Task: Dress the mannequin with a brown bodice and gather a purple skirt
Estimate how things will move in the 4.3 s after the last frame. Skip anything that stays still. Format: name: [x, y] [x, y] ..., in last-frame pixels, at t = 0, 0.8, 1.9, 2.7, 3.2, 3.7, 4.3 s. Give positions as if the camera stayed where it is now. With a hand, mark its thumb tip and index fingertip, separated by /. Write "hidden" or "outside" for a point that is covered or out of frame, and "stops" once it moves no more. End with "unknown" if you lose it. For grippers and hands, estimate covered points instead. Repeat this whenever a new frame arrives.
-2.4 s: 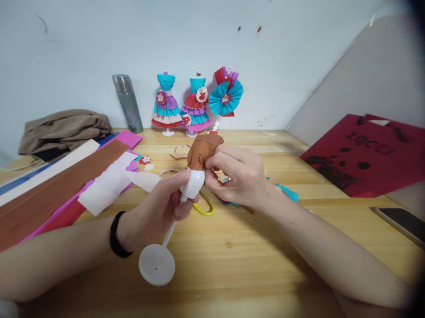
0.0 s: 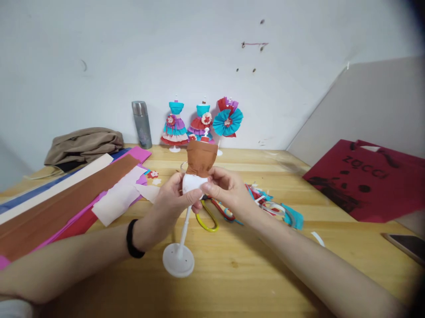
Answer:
white mannequin stand with brown bodice: [195, 183] [192, 187] [194, 188] [201, 176] [207, 168] [181, 250] [176, 245]
left hand: [209, 189]/[198, 184] [194, 174]/[202, 186] [192, 176]/[204, 186] [193, 168]/[200, 180] [169, 161]/[164, 174] [144, 176]/[116, 175] [146, 193]/[143, 200]
right hand: [197, 188]/[203, 185] [195, 190]/[198, 190] [203, 180]/[205, 187] [202, 182]/[202, 173] [209, 175]/[211, 167] [184, 248]/[179, 238] [176, 229]/[181, 234]

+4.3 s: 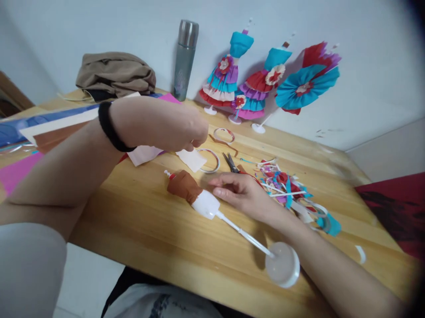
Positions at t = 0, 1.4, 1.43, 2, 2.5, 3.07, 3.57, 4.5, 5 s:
pleated purple crepe paper: hidden [173, 106] [173, 106] [173, 106] [173, 106] [167, 116] [167, 79] [160, 133] [187, 117]
pale pink crepe paper scrap: [150, 154] [156, 147] [156, 146] [160, 134] [175, 150] [178, 152] [178, 152] [170, 170] [159, 141]
left hand: [183, 143]/[182, 149] [159, 131]/[155, 130] [158, 131]/[154, 130] [168, 98]/[149, 93] [188, 112]/[178, 122] [162, 114]/[157, 117] [159, 63]/[159, 64] [160, 144]/[163, 139] unknown
right hand: [210, 190]/[209, 195] [206, 195]/[218, 209] stops

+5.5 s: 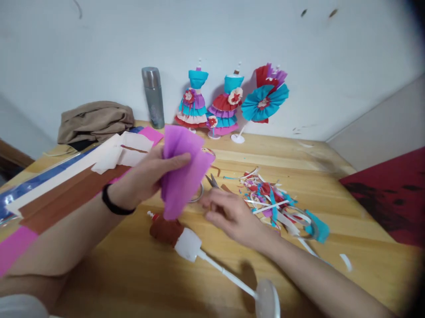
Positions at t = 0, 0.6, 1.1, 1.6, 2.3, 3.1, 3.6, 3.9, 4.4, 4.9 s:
pleated purple crepe paper: [183, 170] [204, 179] [219, 159] [213, 169] [217, 168] [215, 176] [218, 178] [217, 190] [216, 180] [227, 176]
left hand: [191, 155]/[187, 157] [202, 165]/[208, 158] [208, 148]/[218, 141] [216, 158]/[218, 152] [211, 164]/[214, 156] [213, 166]/[214, 156] [213, 154]/[221, 156] [231, 172]/[233, 169] [211, 157]/[223, 156] [226, 162]/[236, 154]
right hand: [201, 211]/[202, 212] [222, 150]/[225, 152] [229, 157]/[227, 149] [223, 157]/[221, 155] [221, 163]/[225, 156] [219, 160]/[215, 160] [222, 156]/[217, 159] [208, 174]/[209, 169] [213, 167]/[213, 162] [221, 168]/[224, 165]

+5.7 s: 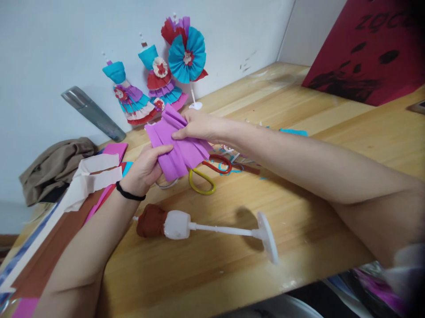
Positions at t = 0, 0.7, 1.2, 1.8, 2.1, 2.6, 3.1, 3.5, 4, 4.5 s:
pleated purple crepe paper: [177, 145] [173, 140] [171, 145] [170, 139] [172, 145] [167, 143] [161, 142] [159, 135] [139, 121] [62, 98]
left hand: [176, 146]/[176, 129] [160, 132]/[169, 123] [161, 135]/[164, 126] [168, 139]/[165, 123] [168, 135]/[173, 127] [164, 138]/[165, 126] [167, 133]/[168, 125] [166, 135]/[164, 118] [137, 119]/[138, 104] [63, 100]/[61, 77]
right hand: [173, 138]/[174, 134] [171, 130]/[172, 129] [171, 145]/[174, 132] [172, 139]/[172, 134] [172, 144]/[169, 139] [169, 145]/[169, 142] [168, 137]/[172, 135] [167, 123]/[173, 128] unknown

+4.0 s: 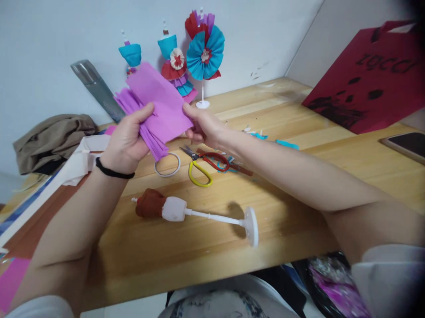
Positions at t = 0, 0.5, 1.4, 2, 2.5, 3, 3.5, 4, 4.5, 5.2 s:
white mannequin stand with brown bodice: [174, 209] [170, 203] [195, 194] [202, 204] [202, 204] [202, 204] [202, 204] [202, 204] [202, 204] [203, 210]
pleated purple crepe paper: [154, 108] [86, 77] [185, 157] [177, 164] [180, 175] [176, 186] [176, 187] [177, 187] [175, 187] [172, 191]
left hand: [153, 106]/[156, 91] [89, 75]/[92, 51] [182, 150]/[180, 140] [169, 155]/[174, 146] [164, 170]/[169, 163] [167, 178]/[169, 170] stops

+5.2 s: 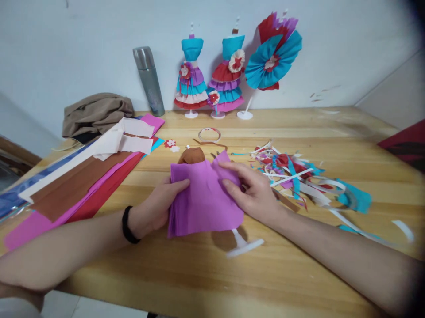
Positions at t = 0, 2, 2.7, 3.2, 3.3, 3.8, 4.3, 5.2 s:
white mannequin stand with brown bodice: [235, 233] [204, 158] [216, 155] [208, 166] [210, 169] [208, 179] stops
pleated purple crepe paper: [204, 197] hidden [142, 163] stops
right hand: [223, 180]/[215, 165] [215, 183]/[227, 196] [233, 183]/[229, 199] [213, 198]/[211, 212] [208, 202]/[212, 215] [220, 200]/[237, 208] [216, 152]/[211, 152] [207, 150]/[212, 153]

